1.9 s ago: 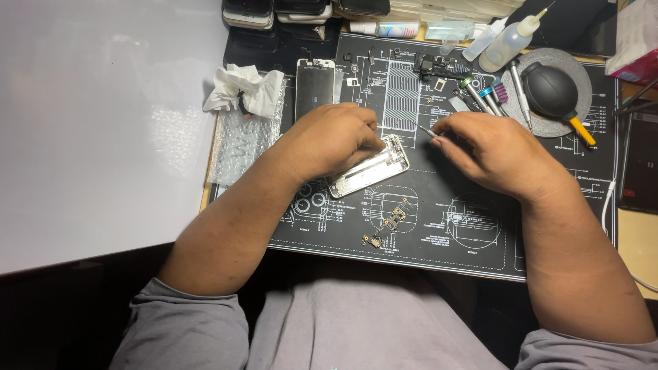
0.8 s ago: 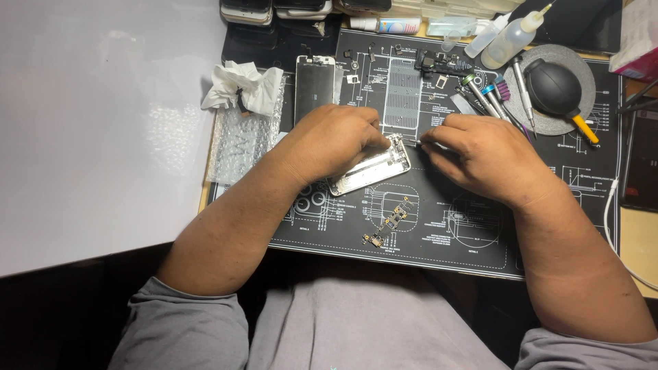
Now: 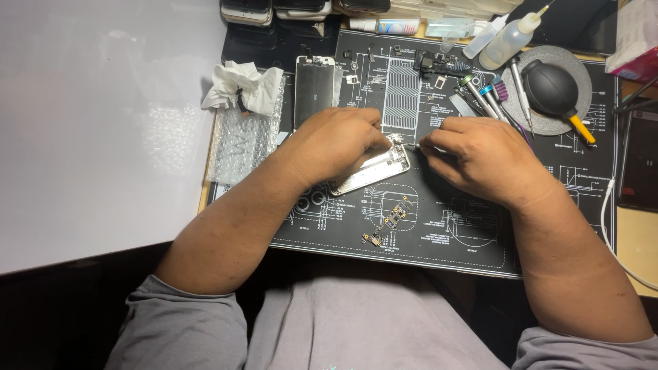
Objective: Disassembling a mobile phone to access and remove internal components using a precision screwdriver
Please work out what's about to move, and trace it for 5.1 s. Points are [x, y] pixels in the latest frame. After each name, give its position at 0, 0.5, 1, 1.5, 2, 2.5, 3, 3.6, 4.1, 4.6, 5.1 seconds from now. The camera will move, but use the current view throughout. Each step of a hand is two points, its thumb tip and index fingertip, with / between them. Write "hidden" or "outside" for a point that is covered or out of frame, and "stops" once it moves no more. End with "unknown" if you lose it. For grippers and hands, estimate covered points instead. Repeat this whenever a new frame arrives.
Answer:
red-capped precision screwdriver: [417, 146] [418, 143] [417, 144] [421, 140] [449, 136] [479, 133] [518, 87] [497, 95] [479, 108] [476, 108] [473, 110]
left hand: [373, 151]/[358, 160] [375, 151]/[375, 155] [380, 154]/[378, 158] [367, 151]/[382, 150] [355, 79]/[354, 81] [367, 95]/[377, 96] [352, 100]/[362, 96] [356, 98]/[368, 95] [364, 96]/[369, 94] [357, 97]/[366, 97] [354, 99]/[375, 94]
right hand: [429, 156]/[431, 148] [428, 153]/[430, 144] [428, 154]/[432, 147] [431, 149]/[434, 140] [476, 122]/[455, 120] [483, 119]/[477, 103] [491, 96]/[487, 89] [473, 105]/[468, 97] [457, 117]/[453, 107] stops

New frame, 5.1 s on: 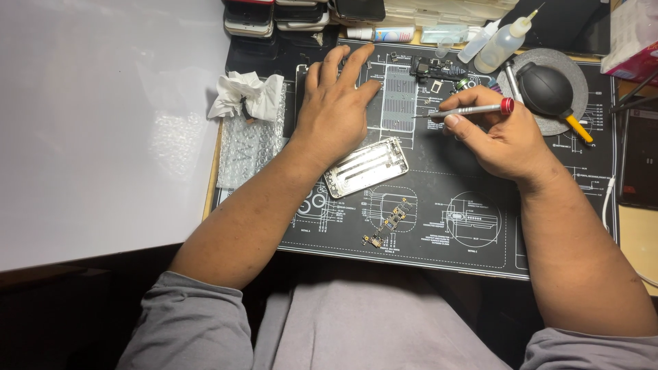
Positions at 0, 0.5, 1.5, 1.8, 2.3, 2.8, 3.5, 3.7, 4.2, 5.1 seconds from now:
red-capped precision screwdriver: [468, 111] [462, 101] [453, 108] [447, 117] [446, 119] [455, 116] [432, 123] [431, 124] [429, 127] [403, 115]
left hand: [353, 104]/[373, 99] [363, 101]/[381, 86] [396, 118]/[389, 104] [391, 116]/[386, 108] [389, 113]/[386, 107] [380, 148]/[380, 142] [380, 159]/[388, 157] [378, 160]/[390, 157] [376, 162]/[390, 158] [379, 163]/[383, 159]
right hand: [450, 119]/[445, 110] [447, 109]/[441, 99] [440, 112]/[430, 100] [435, 117]/[424, 104] [434, 120]/[422, 106] [439, 121]/[428, 110] [422, 131]/[412, 123] [418, 131]/[409, 124] [415, 131]/[408, 124] [404, 123]/[406, 90]

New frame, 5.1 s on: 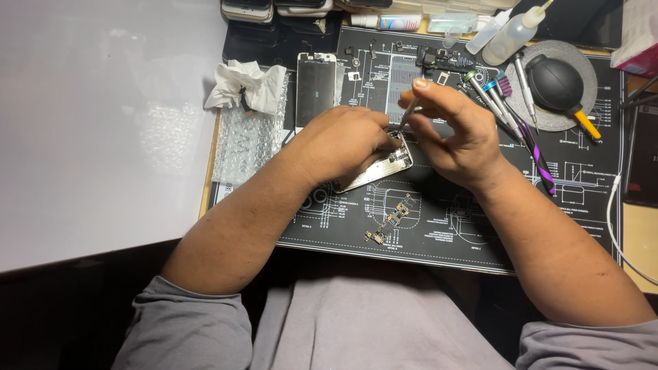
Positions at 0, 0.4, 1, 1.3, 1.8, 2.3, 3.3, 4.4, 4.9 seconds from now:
red-capped precision screwdriver: [410, 108] [411, 116] [417, 121] [415, 119] [411, 115] [408, 113] [414, 111] [452, 102] [456, 105]
left hand: [383, 157]/[387, 153] [382, 157]/[382, 155] [388, 143]/[371, 147] [389, 144]/[375, 148] [384, 147]/[378, 152] [383, 148]/[378, 153] [380, 148]/[377, 153] [378, 141]/[381, 146] [379, 146]/[364, 155]
right hand: [411, 116]/[415, 81] [416, 112]/[418, 94] [418, 117]/[425, 100] [412, 118]/[423, 102] [415, 105]/[416, 86] [411, 110]/[411, 86] [413, 113]/[418, 83] [438, 116]/[442, 113] [438, 120]/[443, 120]

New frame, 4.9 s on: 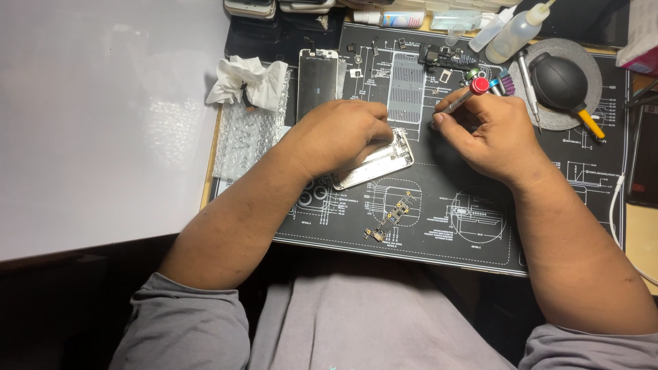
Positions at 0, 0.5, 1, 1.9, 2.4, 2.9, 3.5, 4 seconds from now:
red-capped precision screwdriver: [459, 103] [517, 74] [490, 88] [484, 92] [465, 101] [465, 102] stops
left hand: [381, 143]/[365, 152] [380, 142]/[363, 154] [378, 146]/[380, 150] [376, 146]/[385, 149] [377, 147]/[385, 149] [380, 128]/[389, 123] [363, 90]/[361, 84] [371, 95]/[367, 87]
right hand: [440, 118]/[445, 118] [488, 75]/[492, 73] [463, 93]/[466, 91] [461, 95]/[460, 95] [445, 104]/[443, 95] [445, 106]/[443, 97] stops

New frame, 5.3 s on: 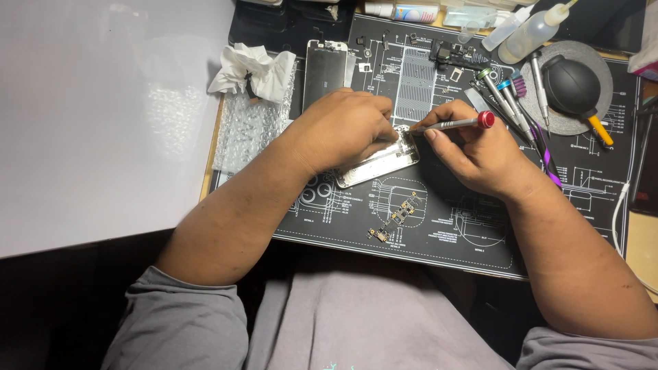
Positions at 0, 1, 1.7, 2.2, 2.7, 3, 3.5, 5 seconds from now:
red-capped precision screwdriver: [450, 124] [446, 128] [424, 114] [414, 112] [423, 112] [426, 107] [420, 108] [489, 102]
left hand: [385, 144]/[388, 145] [387, 144]/[395, 143] [386, 147]/[392, 143] [395, 150]/[384, 148] [388, 148]/[387, 149] [387, 146]/[388, 148] [386, 145]/[379, 149] [402, 125]/[391, 125]
right hand: [425, 128]/[421, 121] [427, 129]/[422, 122] [409, 124]/[408, 120] [410, 128]/[429, 83] [428, 113]/[441, 86] [426, 109]/[437, 78] [421, 111]/[434, 75] [464, 100]/[474, 98]

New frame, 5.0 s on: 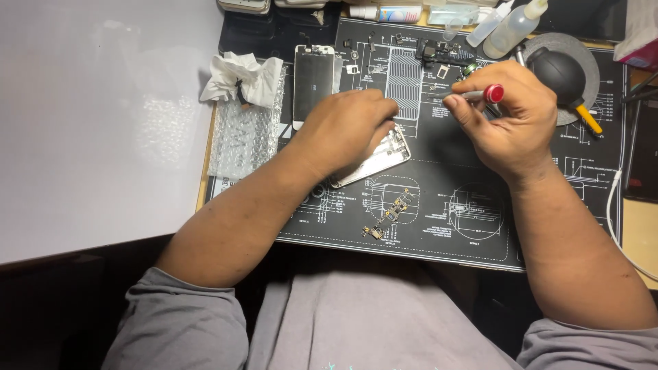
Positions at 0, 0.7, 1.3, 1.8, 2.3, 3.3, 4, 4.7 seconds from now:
silver phone housing: [371, 156] [372, 166] [383, 156] [388, 162] [399, 162] stops
red-capped precision screwdriver: [473, 96] [492, 86] [488, 93] [483, 94] [465, 105] [441, 116] stops
left hand: [391, 123]/[381, 124] [352, 126]/[357, 111] [356, 124]/[349, 113] [355, 127]/[346, 127] [361, 131]/[349, 137] [384, 107]/[375, 110] stops
right hand: [448, 95]/[458, 93] [480, 80]/[485, 80] [476, 90]/[477, 95] [469, 91]/[469, 95] [453, 113]/[453, 102] [435, 123]/[434, 114] stops

